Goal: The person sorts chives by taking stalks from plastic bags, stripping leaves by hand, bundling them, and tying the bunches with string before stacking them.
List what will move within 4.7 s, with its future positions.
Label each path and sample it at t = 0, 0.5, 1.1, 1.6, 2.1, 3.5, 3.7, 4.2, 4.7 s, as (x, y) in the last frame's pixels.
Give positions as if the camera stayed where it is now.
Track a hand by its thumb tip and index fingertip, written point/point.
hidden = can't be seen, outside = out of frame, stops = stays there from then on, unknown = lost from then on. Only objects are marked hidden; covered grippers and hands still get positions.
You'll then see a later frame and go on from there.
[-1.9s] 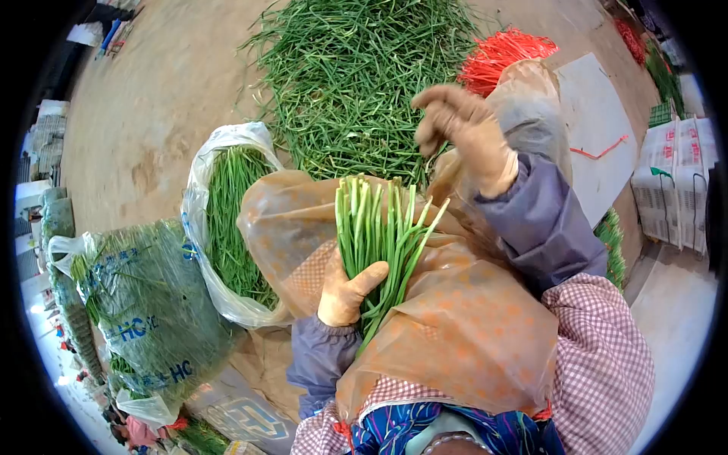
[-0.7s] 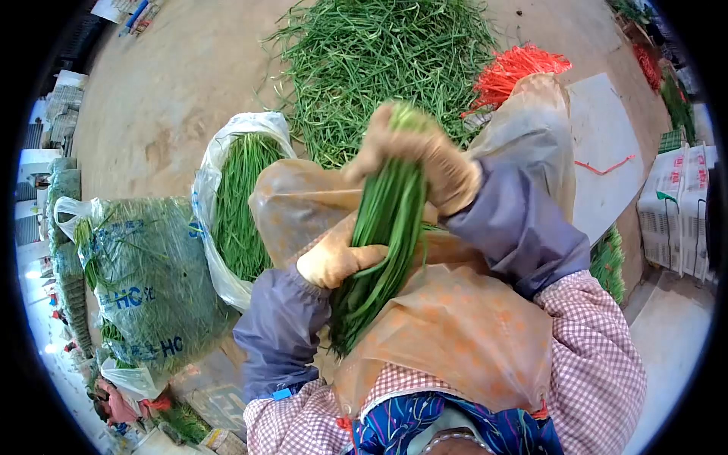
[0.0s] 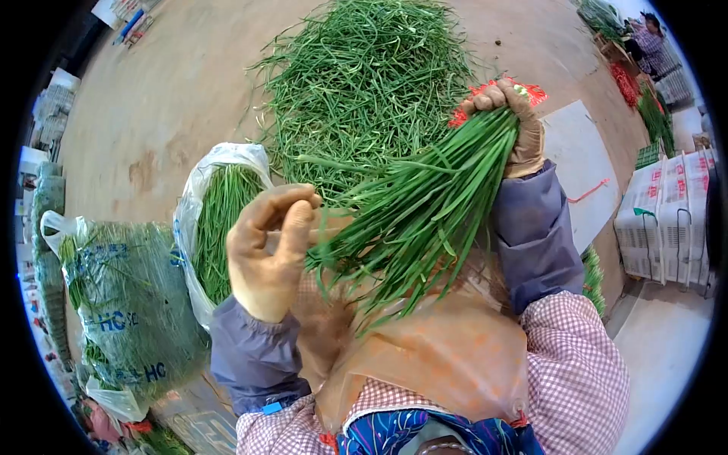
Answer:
bunch of green chives: (430, 205) (434, 210) (451, 201) (458, 214) (395, 213) (308, 257) (307, 270) (298, 269) (299, 270)
left hand: (307, 211)/(305, 188) (373, 206)/(366, 138) (426, 264)/(470, 226) (463, 293)/(480, 257) (380, 299)/(382, 289) (294, 341)/(291, 329) (297, 339)/(294, 325) (299, 347)/(304, 345) (298, 348)/(307, 344)
right hand: (514, 88)/(509, 96) (509, 87)/(510, 102) (497, 92)/(495, 98) (493, 94)/(491, 102) (472, 98)/(445, 101) (324, 159)/(312, 97) (273, 226)/(268, 203) (397, 116)/(396, 112) (398, 144)/(397, 137)

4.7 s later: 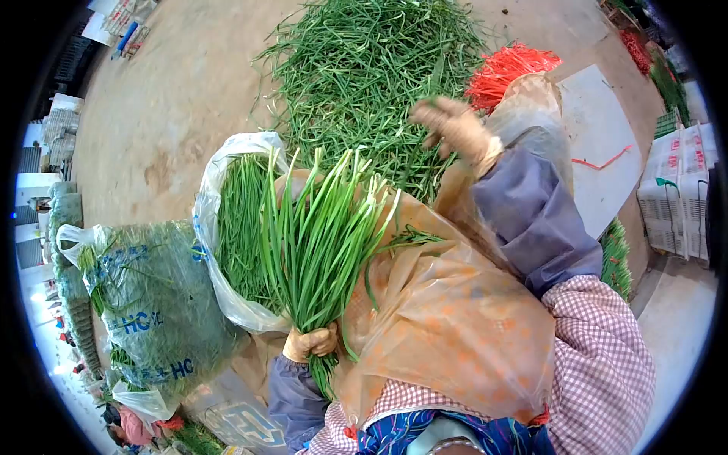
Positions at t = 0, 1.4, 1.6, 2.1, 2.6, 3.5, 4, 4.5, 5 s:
bunch of green chives: (321, 253) (355, 247) (380, 256) (406, 261) (404, 242) (401, 238) (389, 238) (397, 229) (554, 165)
left hand: (323, 333)/(333, 329) (316, 337)/(303, 285) (327, 339)/(324, 290) (384, 310)/(342, 225) (414, 284)/(416, 240) (419, 290)/(414, 247) (402, 297)/(404, 254) (415, 294)/(411, 252) (464, 278)/(467, 252)
right hand: (414, 113)/(412, 107) (394, 150)/(347, 170) (403, 139)/(354, 161) (397, 148)/(379, 188) (465, 179)/(456, 162) (426, 137)/(411, 81) (465, 28)/(459, 25) (404, 285)/(366, 244) (614, 122)/(600, 106)

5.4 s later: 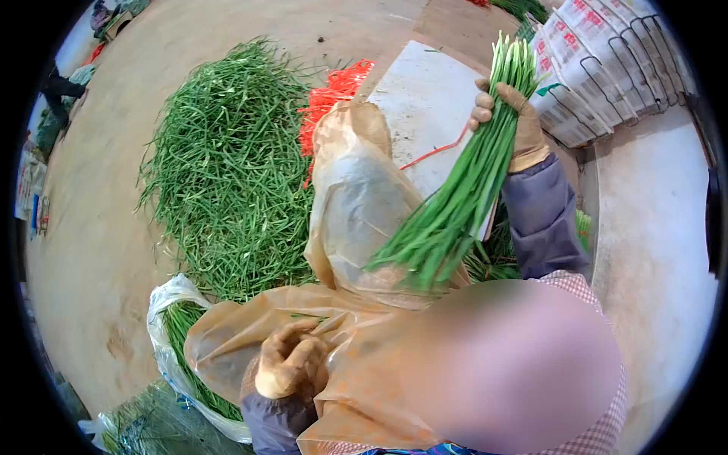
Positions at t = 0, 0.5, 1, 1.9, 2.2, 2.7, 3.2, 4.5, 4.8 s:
bunch of green chives: (469, 176) (454, 186) (445, 195) (454, 178) hidden hidden hidden hidden hidden
left hand: (311, 342)/(315, 327) (336, 301)/(346, 296) (385, 264)/(381, 270) (222, 392)/(227, 386) (190, 347)/(183, 351) (188, 319)/(165, 325) (184, 325)/(167, 327) (210, 339)/(179, 331) (216, 342)/(193, 335)
right hand: (506, 86)/(485, 83) (520, 91)/(498, 84) (500, 100)/(481, 95) (419, 108)/(426, 73) (178, 279)/(173, 267) (191, 320)/(192, 320) (167, 299)/(169, 296) (181, 335)/(181, 320) (188, 337)/(185, 324)

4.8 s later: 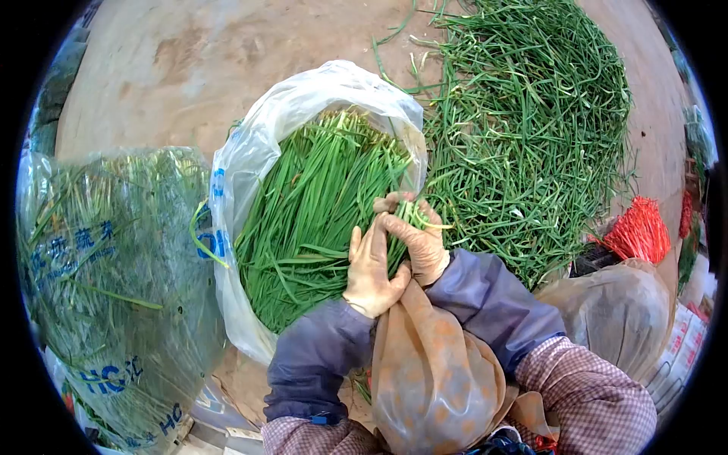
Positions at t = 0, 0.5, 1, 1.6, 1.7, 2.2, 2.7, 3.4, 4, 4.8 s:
bunch of green chives: (387, 233) (439, 251) outside (583, 448) (592, 441) (517, 450) (508, 443) (507, 437) (509, 418) (534, 421)
left hand: (407, 266)/(385, 218) (372, 325)/(345, 262) unknown
right hand: (388, 222)/(395, 192) (561, 164)/(539, 127) unknown

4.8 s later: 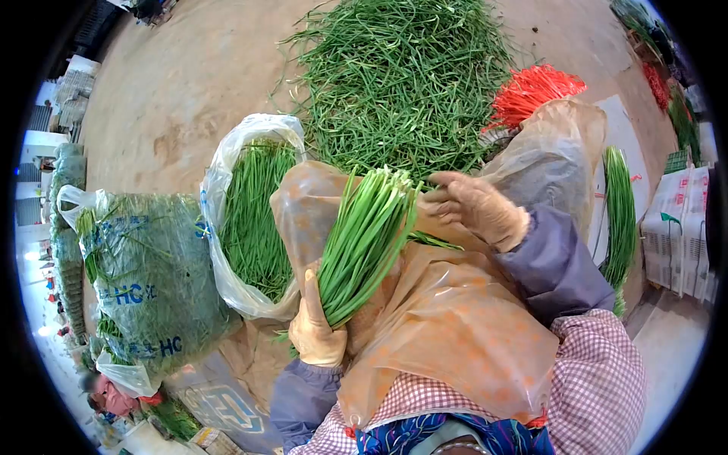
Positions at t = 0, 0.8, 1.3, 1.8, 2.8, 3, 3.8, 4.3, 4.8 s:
bunch of green chives: (364, 248) (372, 239) (492, 89) (511, 135) (527, 155) (517, 159) (507, 160) (496, 159) (500, 152)
left hand: (333, 304)/(304, 271) (345, 318)/(328, 267) (346, 211)/(310, 153) (457, 160)/(456, 141) (492, 145)/(481, 145) (436, 104)/(444, 114) (447, 222)/(456, 201) (432, 242)/(438, 250) (470, 210)/(476, 227)
right hand: (452, 190)/(433, 176) (385, 161)/(373, 157) (478, 29)/(489, 11) (590, 37)/(571, 22) (611, 76)/(598, 60) (610, 81)/(600, 67) (595, 80)/(586, 76) (583, 77)/(574, 78) (581, 77)/(575, 79)

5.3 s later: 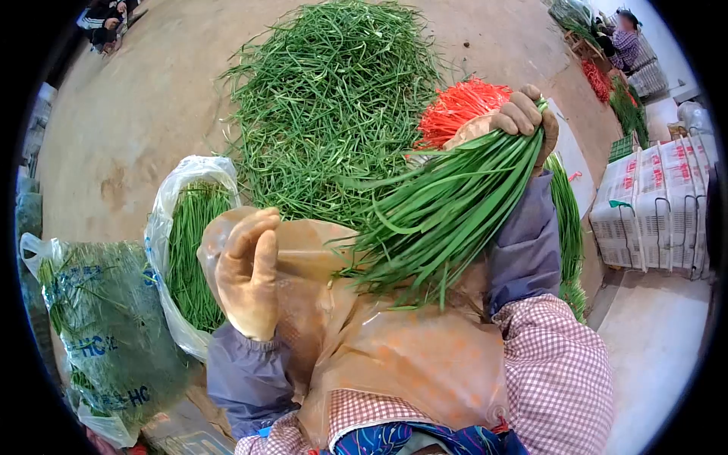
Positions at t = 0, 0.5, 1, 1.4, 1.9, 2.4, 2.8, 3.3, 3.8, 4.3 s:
bunch of green chives: (455, 207) (471, 210) (468, 215) (473, 215) (467, 230) (495, 199) (583, 205) (543, 177) hidden hidden
left hand: (274, 237)/(272, 217) (411, 246)/(410, 227) (362, 253)/(372, 217) (378, 257)/(376, 250) (316, 235)/(309, 214) (353, 221)/(361, 209) (314, 212)/(305, 225) (207, 219)/(201, 206) (198, 225)/(182, 222) (204, 205)/(187, 207)
right hand: (553, 116)/(539, 93) (559, 121)/(546, 98) (564, 127)/(552, 104) (568, 136)/(557, 115) (581, 175)/(576, 141) (557, 135)/(543, 110) (653, 146)/(639, 125) (537, 164)/(548, 147) (313, 111)/(310, 99) (217, 214)/(218, 217)

